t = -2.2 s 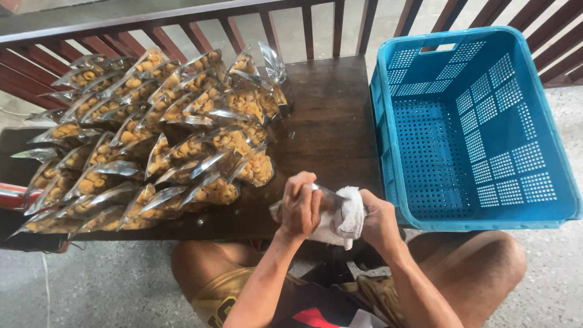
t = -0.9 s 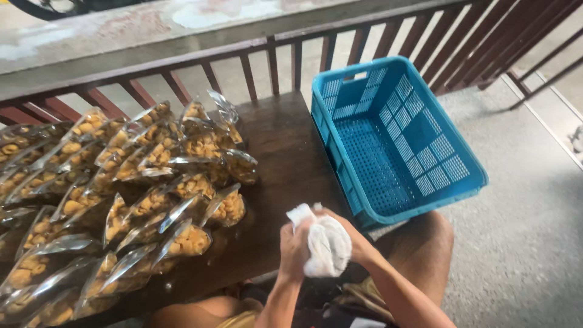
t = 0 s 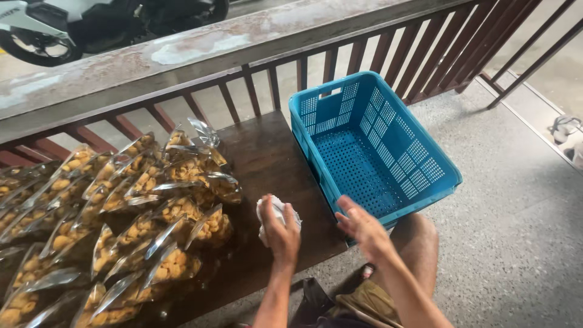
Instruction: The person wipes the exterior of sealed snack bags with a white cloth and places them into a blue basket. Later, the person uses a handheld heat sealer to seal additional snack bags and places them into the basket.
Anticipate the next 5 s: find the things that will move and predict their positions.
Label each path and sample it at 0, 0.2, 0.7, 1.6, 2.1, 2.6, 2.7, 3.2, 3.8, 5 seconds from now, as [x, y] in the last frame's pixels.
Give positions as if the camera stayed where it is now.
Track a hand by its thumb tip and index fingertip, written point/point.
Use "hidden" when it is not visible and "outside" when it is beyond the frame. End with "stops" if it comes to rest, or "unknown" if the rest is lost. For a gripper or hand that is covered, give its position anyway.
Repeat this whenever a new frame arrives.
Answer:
bright blue plastic basket: [369, 153] [369, 153] [369, 148] [376, 145] [307, 129] outside outside outside outside hidden
left hand: [289, 205]/[271, 194] [328, 192]/[310, 181] [341, 188]/[320, 170] [328, 194]/[320, 172] [215, 204]/[213, 157] outside outside outside outside outside
right hand: [353, 209]/[344, 199] [409, 176]/[415, 158] [432, 158]/[447, 153] [452, 167]/[450, 157] [439, 179]/[422, 156] [249, 260]/[232, 201] [194, 288]/[179, 230] outside outside outside

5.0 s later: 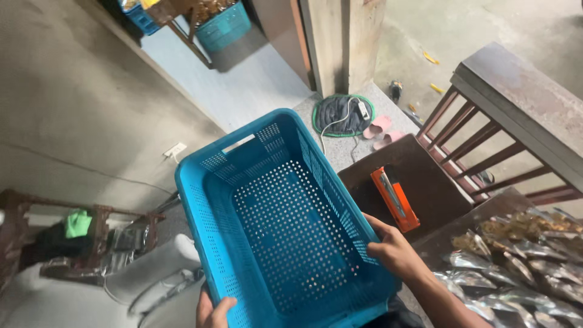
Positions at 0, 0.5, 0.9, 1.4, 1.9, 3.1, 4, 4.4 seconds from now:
bright blue plastic basket: [284, 228] [245, 161] [257, 141] [282, 146] [295, 146] [306, 155] stops
left hand: [230, 298]/[224, 267] [189, 182]/[187, 169] [209, 138]/[212, 132] [250, 125]/[253, 122] [264, 128]/[266, 125] [297, 186]/[295, 202] outside outside
right hand: [369, 252]/[352, 213] [290, 208]/[297, 180] [272, 193]/[285, 175] [282, 183]/[293, 179] [291, 174]/[302, 178] [281, 198]/[292, 193] outside outside

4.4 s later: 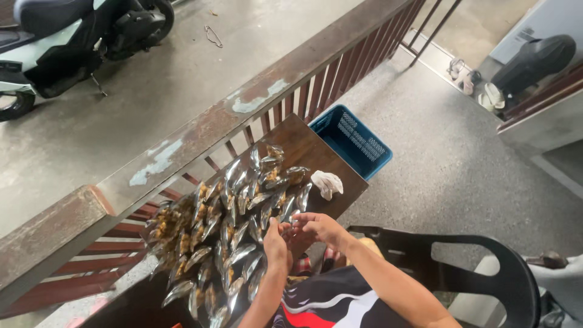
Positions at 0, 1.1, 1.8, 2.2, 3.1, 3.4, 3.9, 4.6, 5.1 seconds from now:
left hand: [270, 218]/[281, 226] [289, 218]/[292, 216] [293, 264]/[295, 261] [278, 284]/[283, 281] [236, 323]/[238, 320] outside outside outside outside
right hand: [306, 227]/[294, 217] [299, 215]/[285, 216] [307, 258]/[293, 259] [296, 280]/[281, 278] [251, 322]/[236, 318] outside outside outside [216, 308]/[208, 308]

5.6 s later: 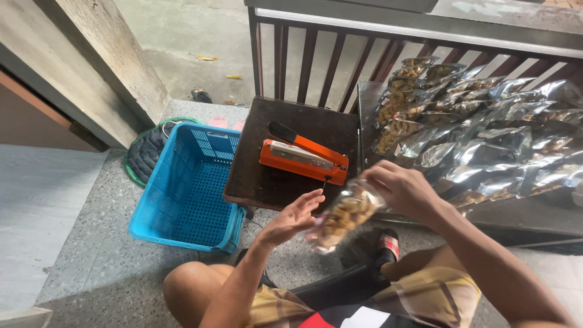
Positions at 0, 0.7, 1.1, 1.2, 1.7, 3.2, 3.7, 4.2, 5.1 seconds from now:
orange heat sealer with black handle: [304, 159] [302, 156] [307, 158] [308, 159] [310, 160] [309, 158] [307, 157] [299, 152] [286, 178]
clear and silver snack bag: [344, 216] [279, 177] [294, 172] [295, 172] [298, 172] [300, 174] [298, 174] [293, 179] [316, 220]
left hand: [312, 223]/[318, 192] [263, 186]/[269, 177] [282, 173]/[285, 169] [283, 172]/[286, 169] [282, 170]/[291, 169] [284, 171]/[291, 167] [283, 171]/[290, 168] [275, 187]/[284, 180] [276, 253]/[298, 226]
right hand: [370, 185]/[366, 178] [295, 135]/[276, 118] [288, 139]/[277, 124] [287, 140]/[277, 124] [283, 146]/[276, 131] [288, 140]/[277, 134] [286, 142]/[276, 134] [308, 132]/[284, 121] [346, 184]/[338, 162]

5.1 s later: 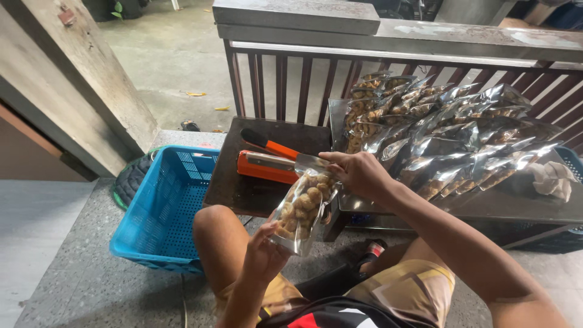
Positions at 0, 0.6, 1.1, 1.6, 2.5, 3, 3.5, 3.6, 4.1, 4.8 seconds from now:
clear and silver snack bag: [305, 205] [289, 215] [282, 212] [265, 221] [195, 185] [222, 196] hidden hidden hidden hidden
clear and silver snack bag: hidden hidden hidden hidden hidden hidden hidden hidden [409, 169] [298, 210]
left hand: [274, 226]/[291, 208] [277, 253]/[271, 236] [276, 243]/[269, 227] [259, 231]/[239, 190] [192, 179]/[190, 181] [220, 191]/[217, 189] [216, 192]/[213, 196] [212, 192]/[209, 195] [217, 166]/[216, 162] [293, 232]/[293, 209]
right hand: [328, 170]/[321, 154] [311, 177]/[309, 168] [305, 178]/[304, 173] [267, 207]/[255, 203] [414, 194]/[404, 184] [408, 221]/[394, 212] [401, 223]/[393, 212] [405, 205]/[397, 193] [419, 176]/[407, 167] [313, 166]/[301, 155]

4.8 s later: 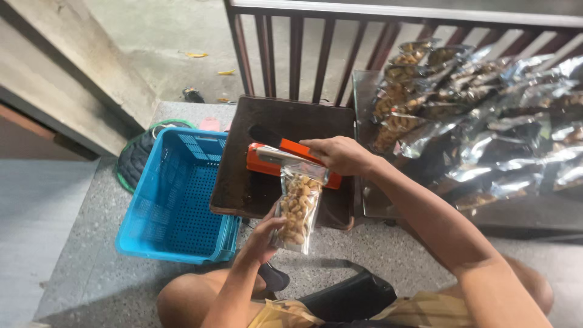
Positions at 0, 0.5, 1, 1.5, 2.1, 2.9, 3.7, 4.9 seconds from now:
orange heat sealer with black handle: [291, 161] [291, 161] [298, 161] [303, 165] [303, 162] [300, 162] [286, 154] [286, 154]
clear and silver snack bag: [298, 206] [291, 189] [294, 187] [299, 190] [300, 188] [299, 188] [300, 198] [181, 202]
left hand: [291, 230]/[294, 203] [277, 194]/[288, 184] [278, 187]/[292, 185] [283, 188]/[297, 187] [283, 187]/[296, 183] [283, 188]/[296, 183] [274, 216]/[292, 187] [170, 189]/[167, 189]
right hand: [316, 156]/[303, 142] [315, 152]/[286, 129] [297, 157]/[278, 137] [301, 157]/[282, 145] [305, 153]/[282, 145] [301, 153]/[281, 144] [311, 146]/[305, 145] [337, 158]/[321, 143]

